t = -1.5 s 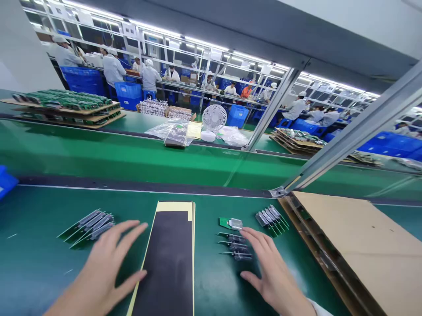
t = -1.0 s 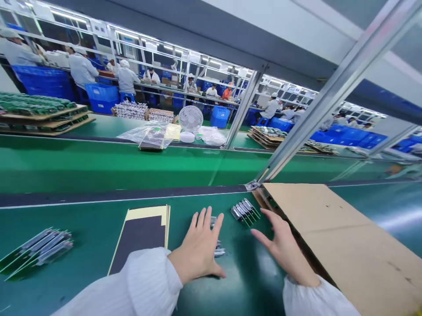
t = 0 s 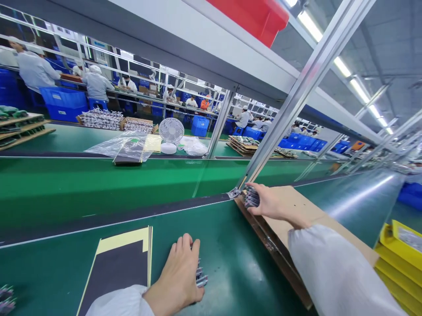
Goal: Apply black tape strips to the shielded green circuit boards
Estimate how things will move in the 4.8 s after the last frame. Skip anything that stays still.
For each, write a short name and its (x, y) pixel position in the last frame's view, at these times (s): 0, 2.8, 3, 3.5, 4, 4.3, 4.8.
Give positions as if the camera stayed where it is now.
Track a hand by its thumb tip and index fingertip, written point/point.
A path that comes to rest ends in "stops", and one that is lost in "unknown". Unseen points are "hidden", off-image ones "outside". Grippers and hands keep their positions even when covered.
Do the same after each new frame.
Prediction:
bunch of shielded green circuit boards: (199, 275) outside outside (34, 311) (6, 314) stops
shielded green circuit board: hidden hidden hidden hidden (97, 307) (117, 284) (119, 302)
left hand: (200, 290)/(198, 244) outside/(105, 273) outside/(44, 286) outside/(56, 292) (107, 291)/(108, 293) (132, 260)/(127, 271) (129, 280)/(133, 291)
right hand: (247, 206)/(244, 186) (187, 254)/(181, 225) outside/(127, 262) (141, 295)/(141, 254) (155, 248)/(147, 236) (155, 240)/(143, 227) (159, 250)/(142, 235)

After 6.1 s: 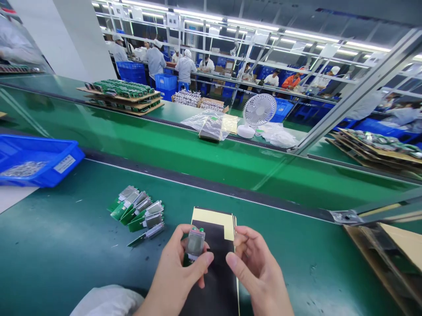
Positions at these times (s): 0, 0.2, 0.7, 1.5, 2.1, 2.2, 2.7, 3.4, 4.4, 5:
shielded green circuit board: (195, 249) (195, 251) (199, 251) (206, 258) (211, 261) (211, 261) (210, 262) (209, 262) (208, 261) (210, 265)
black tape strip: (226, 249) (218, 255) (217, 252) (223, 259) (211, 267) (211, 265) (210, 265) (208, 266) (209, 266) (209, 270)
left hand: (215, 248)/(202, 237) (215, 251)/(202, 240) (215, 252)/(208, 244) (215, 262)/(208, 224) (212, 286)/(213, 227) (214, 284)/(213, 228) (214, 275)/(212, 227) (210, 283)/(211, 229) (209, 261)/(208, 233) (212, 266)/(213, 234)
right hand: (228, 250)/(232, 235) (224, 252)/(227, 266) (226, 246)/(224, 247) (233, 258)/(233, 271) (218, 265)/(220, 281) (220, 264)/(221, 281) (217, 263)/(219, 277) (216, 264)/(218, 279) (216, 261)/(222, 278) (212, 266)/(216, 272)

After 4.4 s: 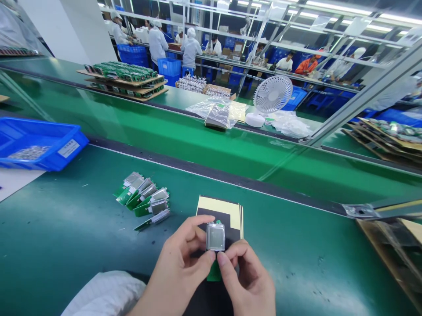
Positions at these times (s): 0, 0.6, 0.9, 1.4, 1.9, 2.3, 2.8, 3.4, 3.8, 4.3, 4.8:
shielded green circuit board: (215, 248) (218, 252) (218, 251) (220, 260) (226, 258) (220, 261) (220, 262) (227, 266) (221, 268) (281, 212) (291, 213)
black tape strip: (216, 253) (216, 257) (216, 254) (218, 262) (223, 258) (217, 259) (219, 258) (224, 262) (220, 262) hidden hidden
left hand: (216, 249)/(215, 220) (220, 253)/(220, 222) (216, 250)/(219, 218) (214, 255)/(221, 227) (220, 260)/(222, 228) (219, 257)/(216, 230) (223, 258)/(218, 229) (226, 262)/(223, 235) (219, 256)/(217, 231) (204, 260)/(221, 227) (211, 264)/(233, 243)
right hand: (223, 248)/(228, 265) (219, 253)/(223, 259) (220, 253)/(222, 257) (223, 256)/(221, 260) (228, 249)/(226, 254) (219, 258)/(223, 258) (222, 257)/(224, 257) (222, 259)/(227, 262) (227, 254)/(225, 261) (286, 217)/(278, 210) (274, 219)/(269, 211)

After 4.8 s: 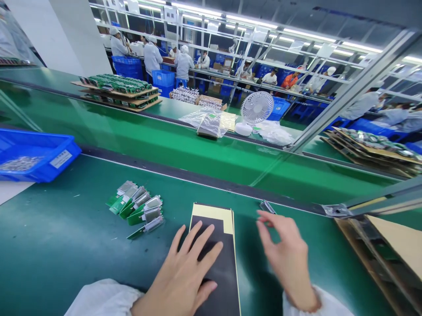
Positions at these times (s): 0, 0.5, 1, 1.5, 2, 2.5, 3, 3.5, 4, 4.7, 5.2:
shielded green circuit board: (147, 227) (147, 227) (147, 227) (147, 227) (147, 227) (147, 227) (147, 227) (191, 241) (204, 249) (207, 257) (203, 261)
black tape strip: hidden hidden hidden (224, 224) (214, 246) (213, 250) (215, 245) (221, 247) (224, 247) (215, 242) (219, 223)
left hand: (204, 268)/(224, 245) (204, 274)/(221, 250) (204, 272)/(221, 249) (203, 273)/(222, 249) (203, 248)/(207, 250) (207, 248)/(207, 252) (182, 242)/(187, 224) (194, 235)/(195, 213) (206, 260)/(210, 216) (208, 273)/(212, 226) (216, 262)/(212, 234)
right hand: (260, 220)/(256, 213) (232, 226)/(224, 217) (231, 227)/(221, 216) (228, 220)/(221, 209) (220, 237)/(226, 232) (221, 242)/(225, 231) (221, 244)/(225, 258) (228, 244)/(230, 255) (234, 245)/(235, 257) (223, 258)/(214, 250) (219, 250)/(226, 230)

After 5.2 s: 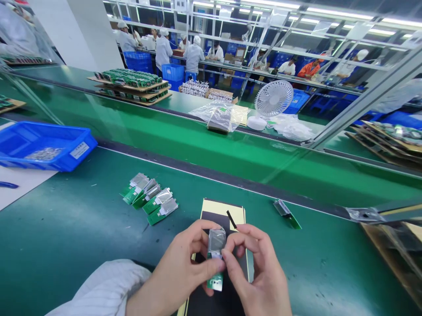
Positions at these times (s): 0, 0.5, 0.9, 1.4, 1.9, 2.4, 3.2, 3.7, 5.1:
shielded green circuit board: (216, 257) (220, 255) (216, 255) (215, 267) (219, 257) (218, 253) (216, 252) (213, 247) (216, 255)
black tape strip: (231, 219) (235, 216) (212, 238) (230, 220) (250, 223) (217, 260) (216, 253) (215, 250) (216, 257)
left hand: (229, 259)/(223, 230) (224, 254)/(224, 224) (214, 272)/(220, 228) (219, 281)/(230, 241) (221, 269)/(226, 222) (218, 280)/(223, 221) (221, 254)/(221, 226) (218, 243)/(215, 223) (212, 253)/(222, 226)
right hand: (231, 247)/(240, 228) (233, 243)/(241, 226) (230, 261)/(218, 249) (228, 244)/(235, 230) (251, 244)/(260, 231) (223, 258)/(225, 271) (224, 253)/(225, 267) (220, 248)/(220, 245) (221, 250)/(225, 263)

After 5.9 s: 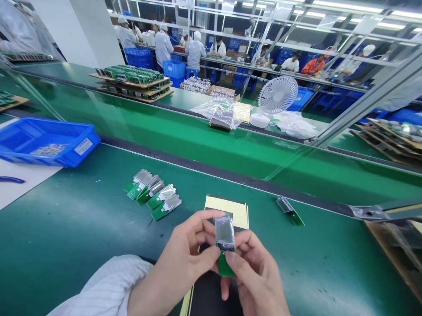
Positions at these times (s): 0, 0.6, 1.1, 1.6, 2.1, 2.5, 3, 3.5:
shielded green circuit board: (226, 246) (223, 242) (221, 245) (226, 247) (279, 207) (279, 205) (301, 224) (301, 224)
left hand: (224, 249)/(228, 217) (223, 252)/(223, 215) (224, 248)/(220, 222) (221, 250)/(229, 221) (202, 232)/(213, 223) (202, 232)/(212, 223) (198, 231)/(216, 225) (220, 258)/(228, 236)
right hand: (227, 245)/(232, 252) (228, 240)/(226, 246) (224, 242)/(227, 254) (231, 239)/(232, 242) (282, 207)/(280, 211) (276, 205)/(288, 195) (297, 223)/(307, 208) (254, 233)/(247, 218)

